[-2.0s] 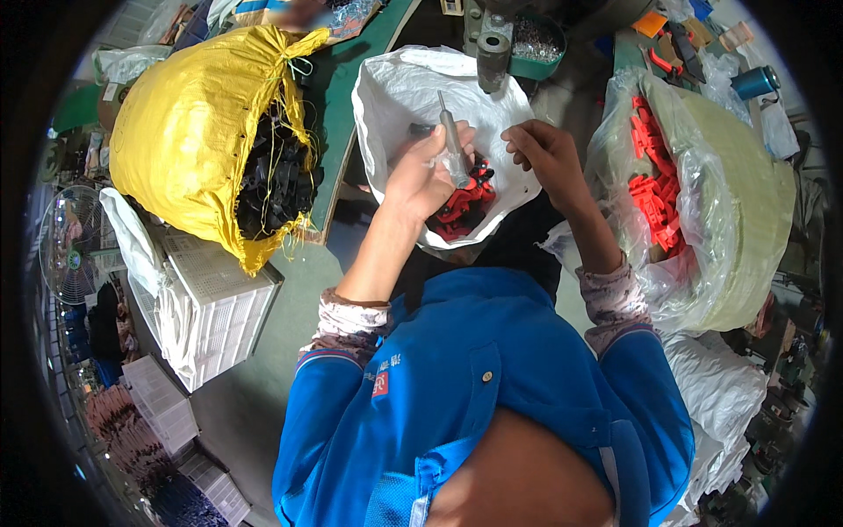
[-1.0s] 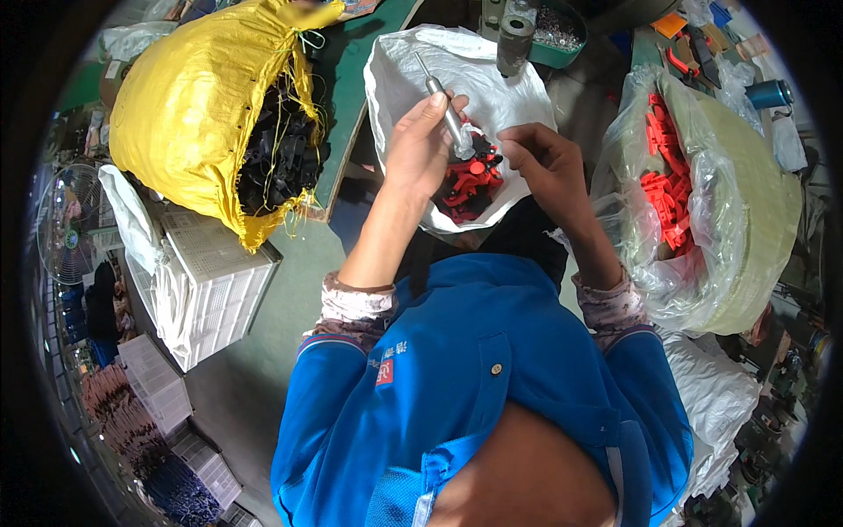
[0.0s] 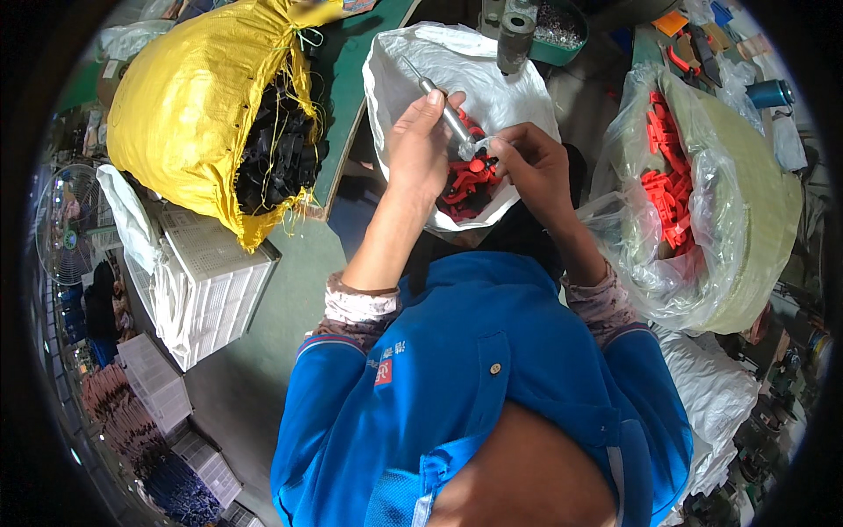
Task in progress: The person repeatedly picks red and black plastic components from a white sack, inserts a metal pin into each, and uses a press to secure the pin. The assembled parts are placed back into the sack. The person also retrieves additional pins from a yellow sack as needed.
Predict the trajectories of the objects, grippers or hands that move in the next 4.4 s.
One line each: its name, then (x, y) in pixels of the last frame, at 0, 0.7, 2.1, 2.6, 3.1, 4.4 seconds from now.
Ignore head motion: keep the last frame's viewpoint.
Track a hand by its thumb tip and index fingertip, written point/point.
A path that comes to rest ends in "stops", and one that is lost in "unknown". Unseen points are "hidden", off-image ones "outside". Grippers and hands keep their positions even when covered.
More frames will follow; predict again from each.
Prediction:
steel punch with thin tip: (444, 107) (450, 111) outside outside outside outside
small scrap of clear plastic film: (476, 146) (483, 152) (567, 68) (570, 77) outside (540, 4)
left hand: (433, 93)/(445, 94) (440, 95)/(452, 94) outside outside outside outside
right hand: (496, 143)/(495, 146) (490, 145)/(485, 145) (597, 82)/(589, 84) (599, 93)/(589, 93) (604, 6)/outside (565, 16)/(561, 10)

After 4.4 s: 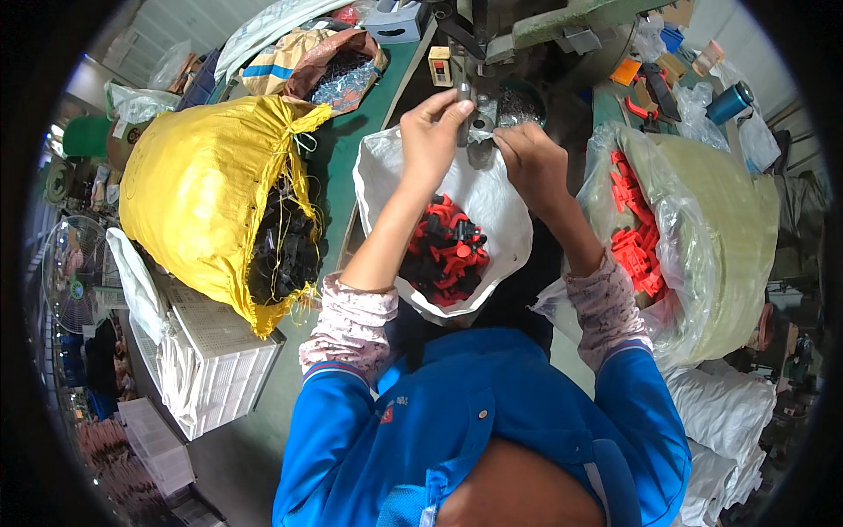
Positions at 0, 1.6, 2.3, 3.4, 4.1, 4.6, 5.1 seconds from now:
steel punch with thin tip: (464, 105) (472, 90) (477, 80) (494, 72) (488, 72) stops
small scrap of clear plastic film: (481, 133) (486, 121) (492, 112) (515, 93) (501, 102) (515, 105) (514, 95)
left hand: (468, 104)/(465, 94) (477, 91)/(472, 80) (481, 80)/(477, 68) (498, 73)/(492, 60) (491, 73)/(487, 59) (494, 72)/(489, 60) (486, 73)/(480, 61)
right hand: (502, 140)/(499, 135) (508, 131)/(506, 128) (502, 125)/(500, 126) (527, 89)/(531, 90) (507, 100)/(513, 102) (522, 109)/(514, 103) (491, 62)/(493, 58)

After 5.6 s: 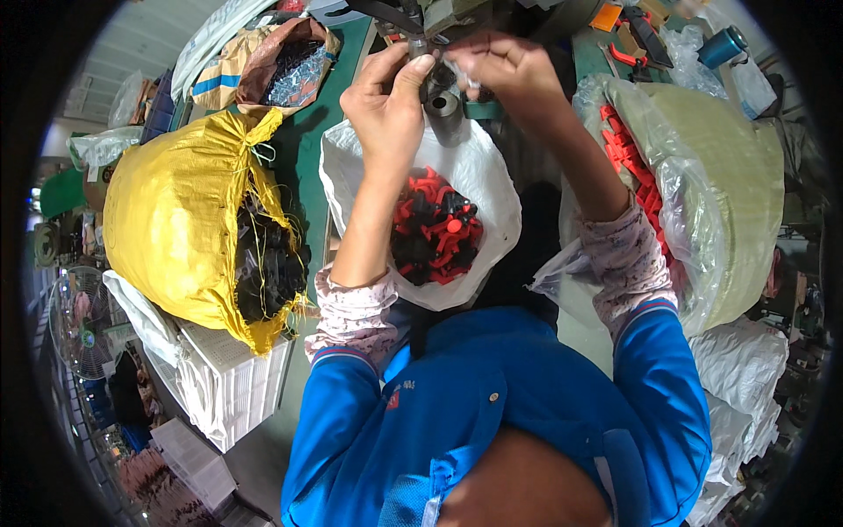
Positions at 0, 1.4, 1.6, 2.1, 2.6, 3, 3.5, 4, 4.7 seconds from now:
steel punch with thin tip: (421, 57) (435, 67) (436, 69) (437, 71) (430, 74) (428, 73) (440, 62) (419, 67) (440, 73)
small scrap of clear plastic film: (461, 74) (461, 101) (463, 104) (466, 100) (458, 108) (457, 106) (467, 98) (449, 115) (465, 104)
left hand: (423, 58)/(416, 47) (439, 63)/(431, 45) (440, 64)/(433, 47) (438, 72)/(439, 55) (434, 76)/(433, 57) (430, 76)/(427, 60) (438, 60)/(441, 46) (421, 70)/(416, 54) (440, 66)/(437, 47)
right hand: (457, 65)/(451, 55) (463, 96)/(460, 80) (460, 97)/(459, 81) (473, 94)/(470, 77) (470, 104)/(467, 87) (469, 106)/(466, 91) (483, 102)/(474, 91) (467, 116)/(460, 105) (480, 105)/(472, 96)

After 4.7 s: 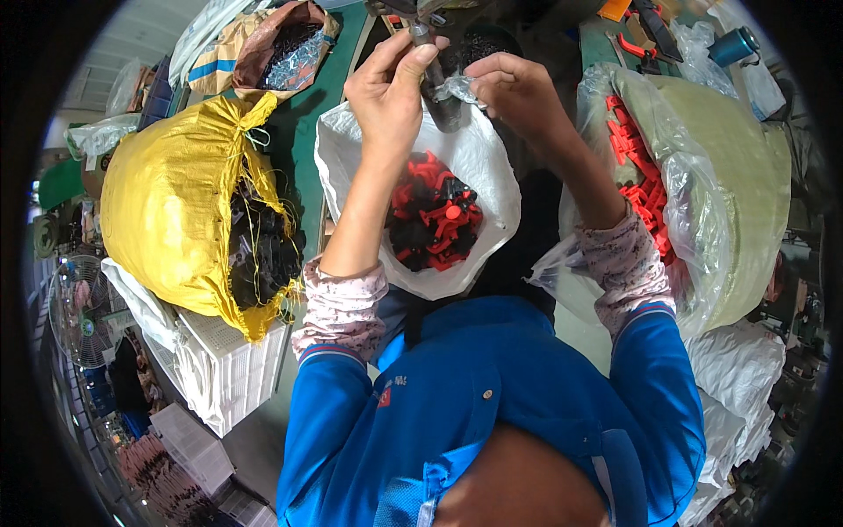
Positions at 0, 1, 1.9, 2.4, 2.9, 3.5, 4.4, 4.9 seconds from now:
crumpled clear plastic bag: hidden hidden hidden hidden hidden (216, 3) outside (225, 20)
thin dark metal tool: hidden hidden (351, 123) (297, 349) (185, 193) (239, 10) hidden hidden
left hand: (429, 48)/(426, 28) (403, 70)/(385, 36) (358, 118)/(344, 84) (300, 348)/(289, 328) (188, 197)/(195, 180) (118, 124)/(121, 120) (140, 98)/(143, 95) (136, 119)/(141, 116)
right hand: (474, 90)/(466, 80) (456, 72)/(456, 54) (351, 115)/(355, 106) (316, 230)/(326, 220) (176, 199)/(179, 188) outside/(242, 2) outside (226, 11)/outside

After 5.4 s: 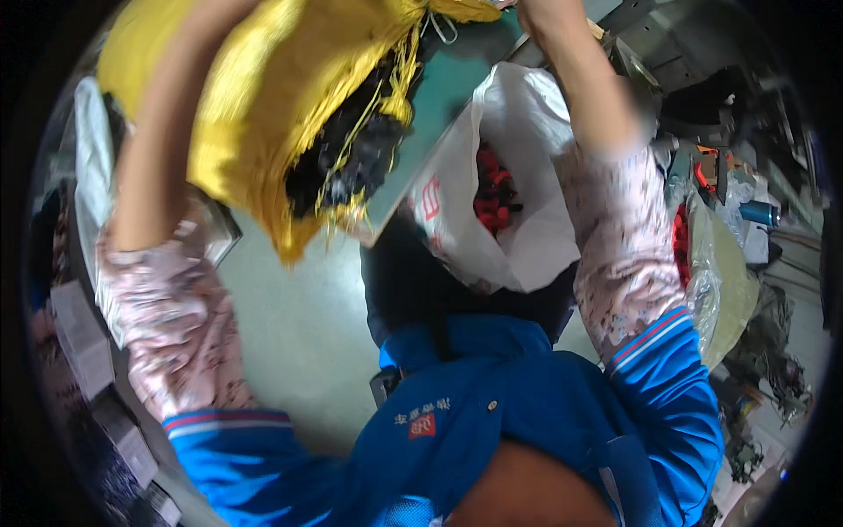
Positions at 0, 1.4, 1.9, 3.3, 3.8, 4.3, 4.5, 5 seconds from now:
crumpled clear plastic bag: hidden (754, 260) (740, 246) (754, 200) (744, 201) (741, 195) (742, 197) (748, 200)
right hand: outside (714, 257)/(742, 239) (699, 251)/(718, 240) (718, 208)/(723, 192) (711, 214)/(703, 206) (697, 228)/(691, 213) (691, 232)/(686, 218) (685, 236)/(681, 224)

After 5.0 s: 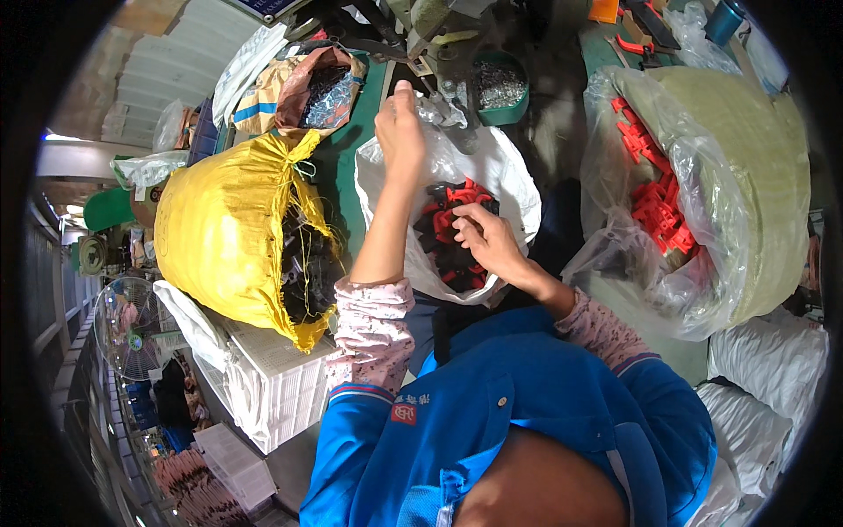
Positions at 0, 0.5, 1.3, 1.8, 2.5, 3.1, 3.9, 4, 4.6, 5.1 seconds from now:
steel punch with thin tip: (441, 97) (441, 97) (433, 101) (432, 107) (436, 107) (436, 107) (436, 107) (436, 107) (436, 107) (429, 114)
crumpled clear plastic bag: (439, 144) (441, 146) (410, 156) (395, 171) (408, 167) (408, 170) (411, 176) (412, 176) (418, 170) (374, 188)
left hand: (406, 82)/(415, 108) (416, 79)/(403, 90) (374, 109)/(391, 126) (355, 120)/(377, 137) (386, 99)/(395, 114) (397, 96)/(403, 104) (394, 96)/(398, 108) (396, 96)/(398, 108) (391, 94)/(402, 116) (317, 141)/(359, 148)
right hand: (462, 223)/(457, 213) (470, 223)/(462, 216) (396, 100)/(399, 87) (388, 114)/(398, 108) (405, 92)/(413, 87) (484, 113)/(476, 120) (493, 132)/(486, 140) (500, 132)/(493, 141) (494, 124)/(489, 124) (384, 116)/(395, 103)

